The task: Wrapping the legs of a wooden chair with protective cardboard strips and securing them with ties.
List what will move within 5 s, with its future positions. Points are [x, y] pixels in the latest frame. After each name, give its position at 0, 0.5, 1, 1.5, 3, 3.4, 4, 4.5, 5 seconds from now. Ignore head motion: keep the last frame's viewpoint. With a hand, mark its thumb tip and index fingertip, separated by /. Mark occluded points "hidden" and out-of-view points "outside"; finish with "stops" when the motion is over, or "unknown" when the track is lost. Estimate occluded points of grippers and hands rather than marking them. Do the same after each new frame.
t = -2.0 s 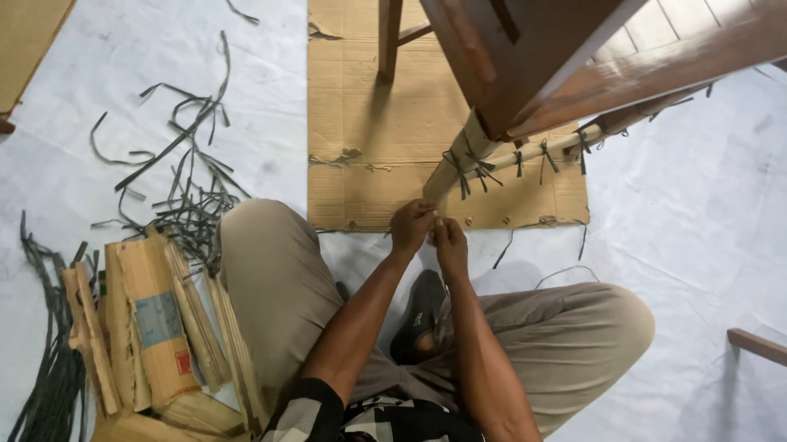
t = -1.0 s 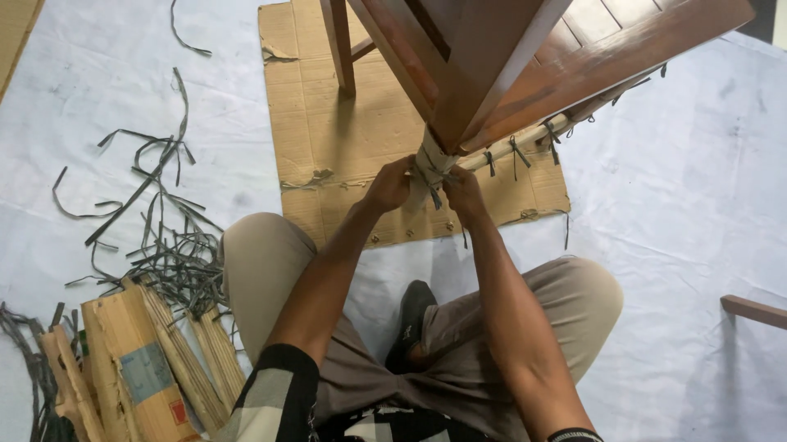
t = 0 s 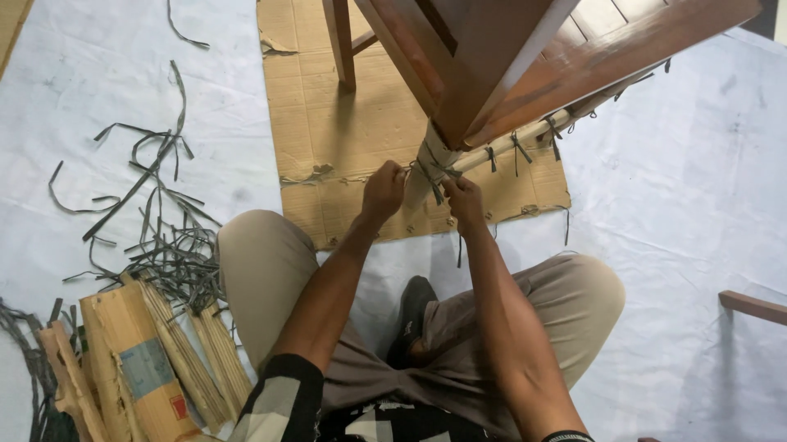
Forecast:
dark tie strip: [433, 179] [430, 209] [415, 217] [417, 214] [421, 207] [419, 202] [419, 208] [418, 202] [422, 199]
left hand: [404, 172]/[402, 174] [411, 196]/[411, 198] [421, 205]/[418, 207] [424, 211]/[420, 211] [421, 224]/[421, 219] [421, 207]/[423, 198] [417, 220]/[409, 220] [403, 204]/[400, 209] [399, 199]/[396, 204]
right hand: [446, 180]/[445, 188] [444, 203]/[442, 201] [418, 220]/[416, 220] [424, 222]/[424, 212] [426, 210]/[427, 209] [427, 215]/[422, 211] [428, 214]/[428, 213] [436, 208]/[440, 213] [444, 213]/[446, 218]

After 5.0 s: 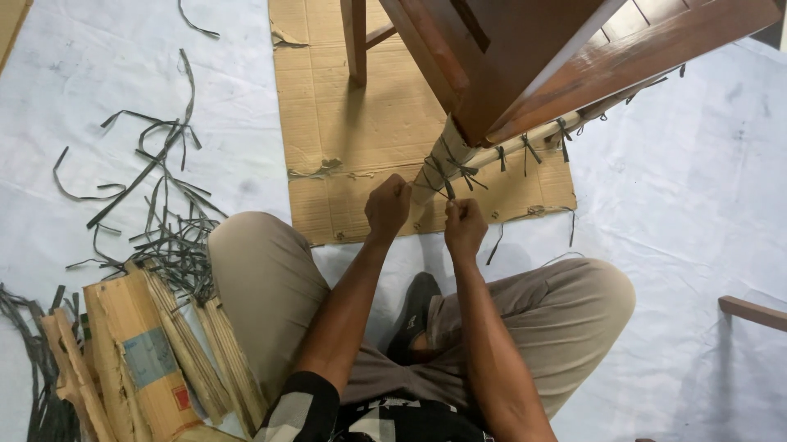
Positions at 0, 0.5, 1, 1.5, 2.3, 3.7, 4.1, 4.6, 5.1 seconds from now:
left hand: [407, 188]/[404, 193] [403, 181]/[401, 184] [418, 189]/[418, 191] [426, 191]/[426, 191] [423, 191]/[422, 188] [415, 197]/[422, 189] [417, 192]/[420, 184] [421, 186]/[422, 181] [421, 186]/[422, 179]
right hand: [452, 204]/[453, 209] [445, 208]/[446, 211] [432, 207]/[431, 194] [428, 196]/[429, 196] [426, 201]/[423, 202] [425, 206]/[422, 197] [426, 204]/[425, 200] [427, 211]/[428, 215] [420, 215]/[419, 220]

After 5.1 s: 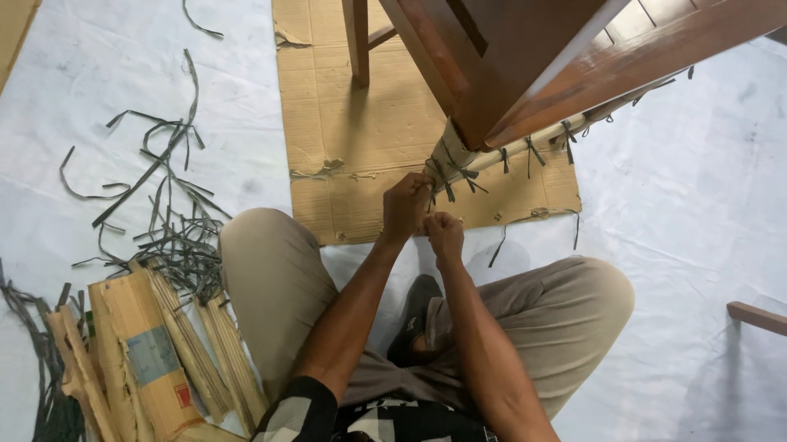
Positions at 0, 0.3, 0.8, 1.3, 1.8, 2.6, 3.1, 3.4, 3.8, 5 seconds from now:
dark tie strip: hidden hidden hidden hidden hidden [277, 262] [299, 267] [331, 243] [357, 227] [451, 231]
left hand: [429, 190]/[430, 183] [427, 192]/[429, 183] [412, 207]/[413, 200] [396, 250]/[396, 244] [372, 262]/[371, 256] [295, 274]/[281, 261] [286, 256]/[285, 250] [329, 246]/[323, 244] [366, 229]/[362, 232] [421, 186]/[424, 180]
right hand: [428, 218]/[427, 223] [419, 226]/[422, 230] [418, 230]/[418, 233] [407, 241]/[410, 240] [377, 256]/[380, 254] [326, 281]/[330, 277] [339, 270]/[341, 265] [343, 242]/[346, 245] [369, 234]/[370, 242] [464, 211]/[462, 214]

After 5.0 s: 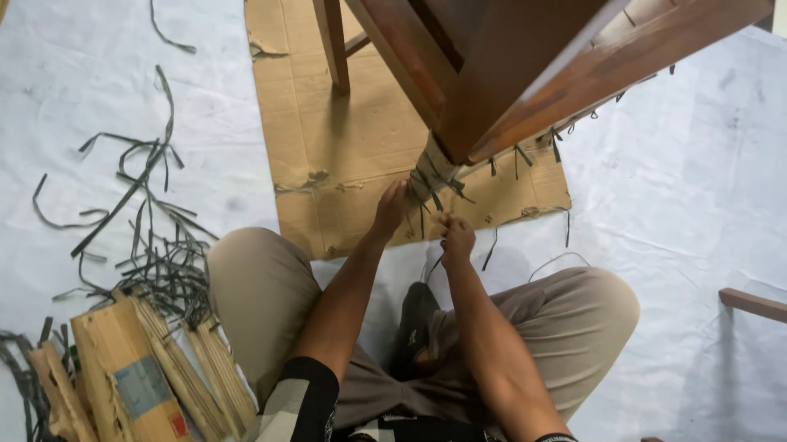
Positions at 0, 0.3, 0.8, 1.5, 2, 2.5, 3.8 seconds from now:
dark tie strip: [440, 236] [433, 217] [430, 213] [415, 220] [417, 233] [410, 228] [412, 216]
left hand: [407, 193]/[410, 186] [410, 166]/[424, 176] [416, 177]/[414, 184] [402, 205]/[399, 206] [423, 221]/[417, 220] [407, 223]/[405, 221] [405, 213]/[404, 216]
right hand: [452, 215]/[450, 217] [431, 204]/[428, 205] [436, 207]/[434, 196] [431, 222]/[432, 226] [417, 234]/[415, 238] [408, 240]/[411, 247] [419, 226]/[420, 228]

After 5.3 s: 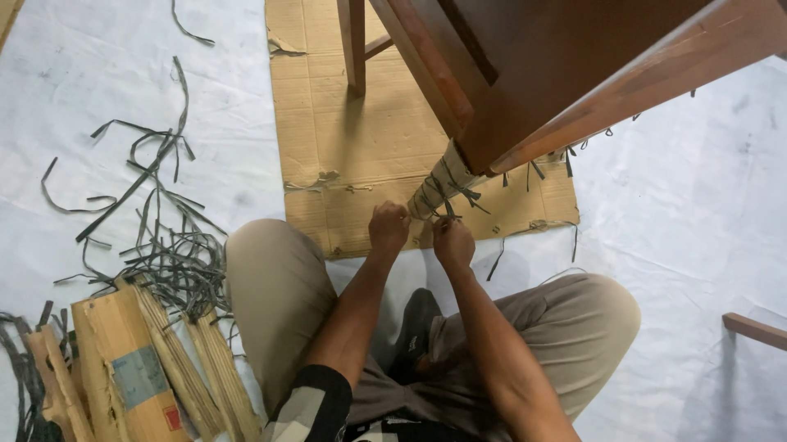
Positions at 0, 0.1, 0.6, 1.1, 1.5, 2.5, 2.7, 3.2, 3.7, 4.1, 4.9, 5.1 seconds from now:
left hand: [408, 219]/[407, 217] [407, 216]/[406, 215] [401, 205]/[400, 207] [413, 226]/[410, 224] [423, 226]/[417, 224] [411, 230]/[412, 226] [414, 222]/[412, 218] [408, 212]/[415, 216] [414, 207]/[414, 217] [417, 210]/[417, 218] [414, 218]/[415, 213] [413, 215]/[414, 210]
right hand: [438, 222]/[441, 231] [440, 221]/[444, 229] [438, 225]/[441, 229] [435, 235]/[440, 236] [420, 236]/[421, 238] [423, 223]/[422, 220] [421, 224]/[422, 221] [424, 222]/[423, 223] stops

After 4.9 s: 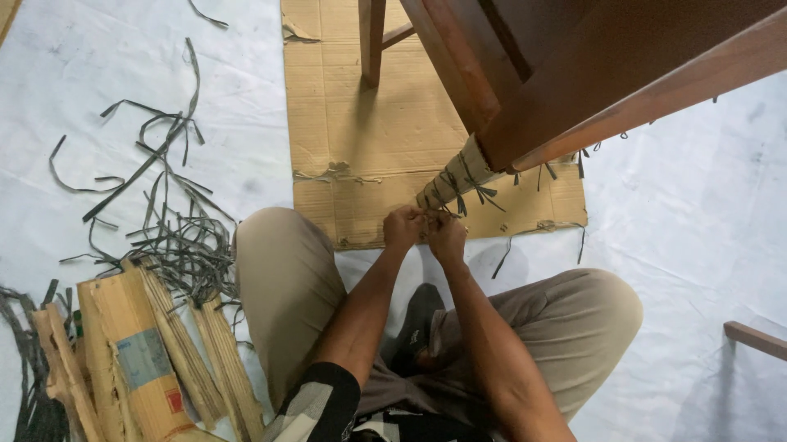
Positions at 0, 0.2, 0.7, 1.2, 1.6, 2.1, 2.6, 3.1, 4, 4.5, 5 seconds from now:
wooden chair: [547, 74] [547, 74] [547, 74] [547, 74] [547, 74] [547, 74] [547, 74] [547, 74] outside outside outside
dark tie strip: [428, 215] [426, 211] [433, 212] [432, 211] [433, 209] [442, 199] stops
flat cardboard sheet: [428, 115] [428, 115] [428, 115] [428, 115] [428, 115] [428, 115] [428, 115] [428, 115] [428, 115] [435, 100] [420, 110]
left hand: [421, 216]/[421, 211] [420, 213]/[420, 208] [417, 206]/[417, 202] [416, 203]/[415, 200] [416, 204]/[417, 199] [422, 181]/[422, 176] [448, 164]/[452, 152] [431, 88]/[430, 77] outside outside outside
right hand: [433, 220]/[433, 221] [434, 219]/[435, 219] [441, 222]/[442, 218] [441, 223]/[443, 223] [446, 217]/[451, 216] [477, 194]/[481, 182] [500, 157]/[556, 148] [535, 136]/[544, 123] [556, 117]/[559, 102] [558, 117]/[562, 99] [589, 99]/[579, 85]

